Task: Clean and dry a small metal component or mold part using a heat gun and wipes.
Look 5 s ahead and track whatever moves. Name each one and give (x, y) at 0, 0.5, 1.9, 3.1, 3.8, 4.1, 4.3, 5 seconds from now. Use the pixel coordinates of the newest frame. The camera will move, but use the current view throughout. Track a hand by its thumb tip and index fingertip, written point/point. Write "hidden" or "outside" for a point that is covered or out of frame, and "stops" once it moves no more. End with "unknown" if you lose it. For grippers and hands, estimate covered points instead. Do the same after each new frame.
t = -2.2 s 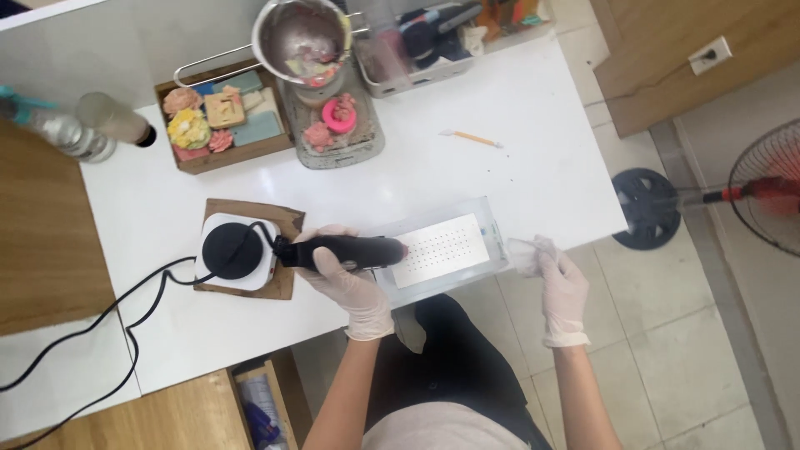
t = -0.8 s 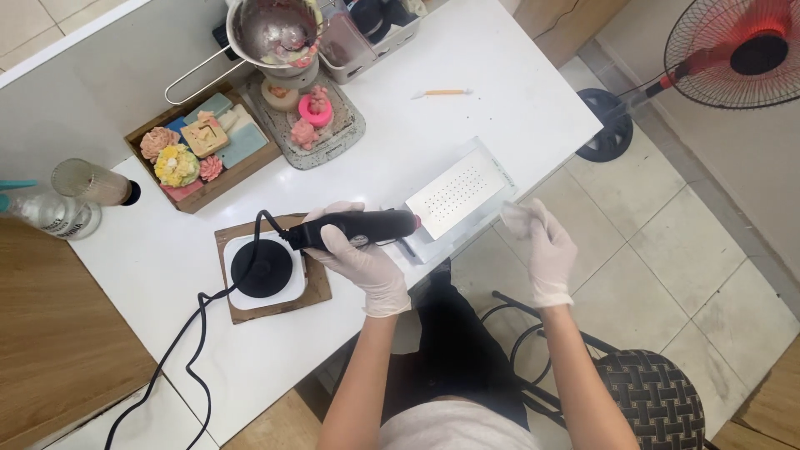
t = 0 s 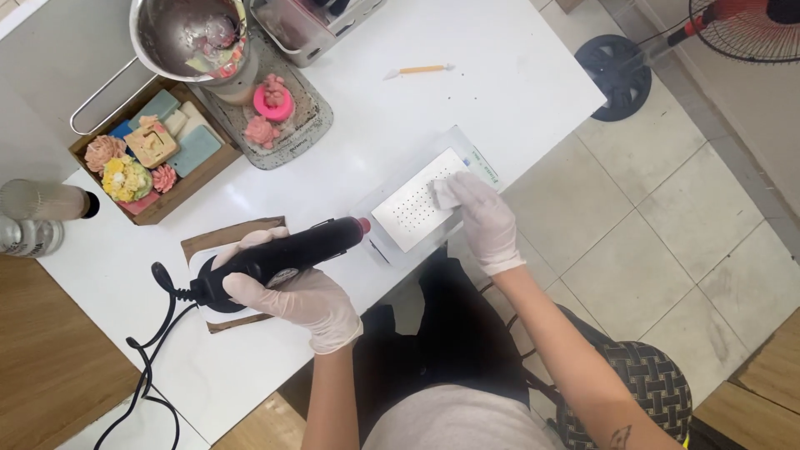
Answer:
black heat gun with red nozzle: (285, 256) (290, 254) (323, 245) (314, 231) (329, 228) (331, 225) (336, 222) (347, 219)
white wipe: (445, 191) (401, 237) (480, 238) (447, 221) (463, 179) (466, 183) stops
left hand: (224, 280)/(236, 240) (227, 279)/(242, 241) (279, 251)/(287, 226) (279, 231)/(281, 214) (299, 227)/(299, 208) (299, 225)/(298, 207) (303, 222)/(301, 205) (310, 216)/(304, 197)
right hand: (454, 203)/(442, 185) (431, 255)/(406, 235) (488, 246)/(489, 221) (464, 233)/(462, 219) (472, 191)/(476, 179) (480, 195)/(480, 181) stops

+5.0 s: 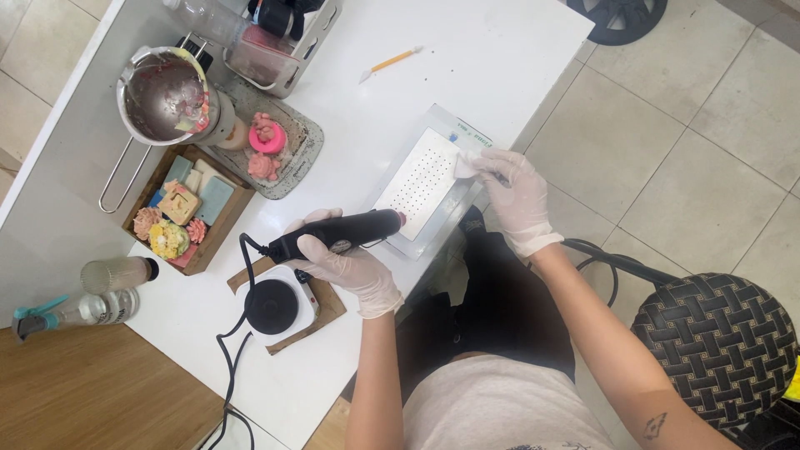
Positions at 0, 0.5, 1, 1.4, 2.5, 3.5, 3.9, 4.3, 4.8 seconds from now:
black heat gun with red nozzle: (338, 234) (331, 236) (298, 263) (294, 266) (308, 266) (313, 226) (345, 196) (361, 186) (368, 178)
white wipe: (466, 166) (453, 167) (420, 188) (400, 216) (448, 179) (451, 161) (408, 216) (426, 210) (435, 209)
left hand: (298, 241)/(300, 224) (290, 245)/(297, 226) (248, 287)/(270, 260) (248, 287)/(268, 261) (265, 282)/(279, 259) (274, 245)/(288, 221) (307, 208)/(315, 192) (325, 192)/(332, 179) (331, 189)/(340, 174)
right hand: (479, 173)/(476, 162) (464, 188)/(448, 172) (423, 208)/(407, 196) (409, 226)/(396, 212) (452, 198)/(440, 184) (444, 180)/(439, 171) (412, 238)/(405, 220) (428, 232)/(421, 219) (439, 235)/(429, 221)

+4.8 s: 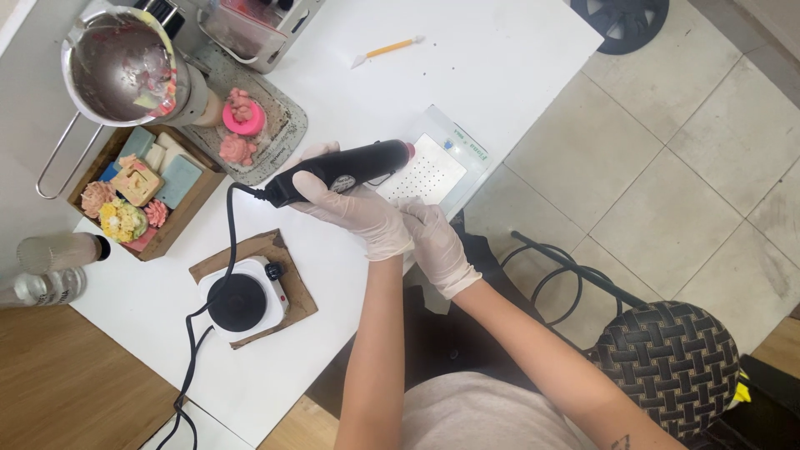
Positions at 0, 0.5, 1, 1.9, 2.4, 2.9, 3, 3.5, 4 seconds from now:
black heat gun with red nozzle: (341, 169) (322, 187) (317, 203) (230, 260) (236, 257) (237, 266) (237, 265) (232, 267) (225, 253)
white wipe: (408, 205) (410, 197) (396, 154) (388, 106) (382, 150) (379, 159) (354, 198) (357, 202) (417, 152)
left hand: (299, 178)/(309, 160) (280, 202)/(286, 189) (268, 232)/(269, 216) (181, 294)/(197, 263) (187, 286)/(203, 258) (184, 295)/(203, 266) (185, 292)/(202, 264) (180, 296)/(198, 267) (176, 277)/(192, 256)
right hand: (410, 232)/(401, 217) (422, 215)/(404, 204) (403, 167)/(391, 154) (396, 141)/(388, 133) (386, 169)/(377, 164) (377, 176)/(373, 176) (355, 201)/(354, 207) (365, 213)/(356, 212) (423, 168)/(418, 163)

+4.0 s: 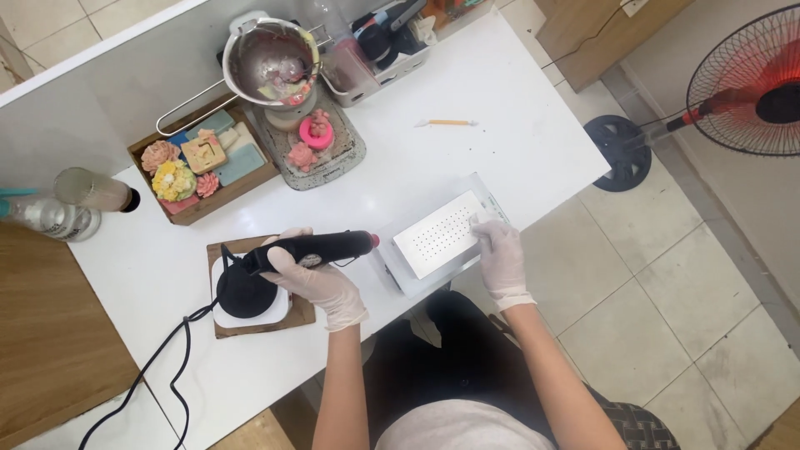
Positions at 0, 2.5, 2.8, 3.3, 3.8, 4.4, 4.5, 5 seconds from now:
black heat gun with red nozzle: (312, 250) (356, 228) (347, 229) (344, 230) (352, 240) (360, 241) (361, 240) (354, 229)
white wipe: (478, 222) hidden (445, 233) (429, 223) (548, 50) (471, 168) (465, 175) (483, 189)
left hand: (271, 255)/(276, 243) (302, 226)/(308, 223) (294, 228)/(304, 223) (290, 228)/(298, 226) (299, 242)/(304, 237) (308, 245)/(308, 241) (310, 244)/(310, 242) (301, 236)/(307, 229)

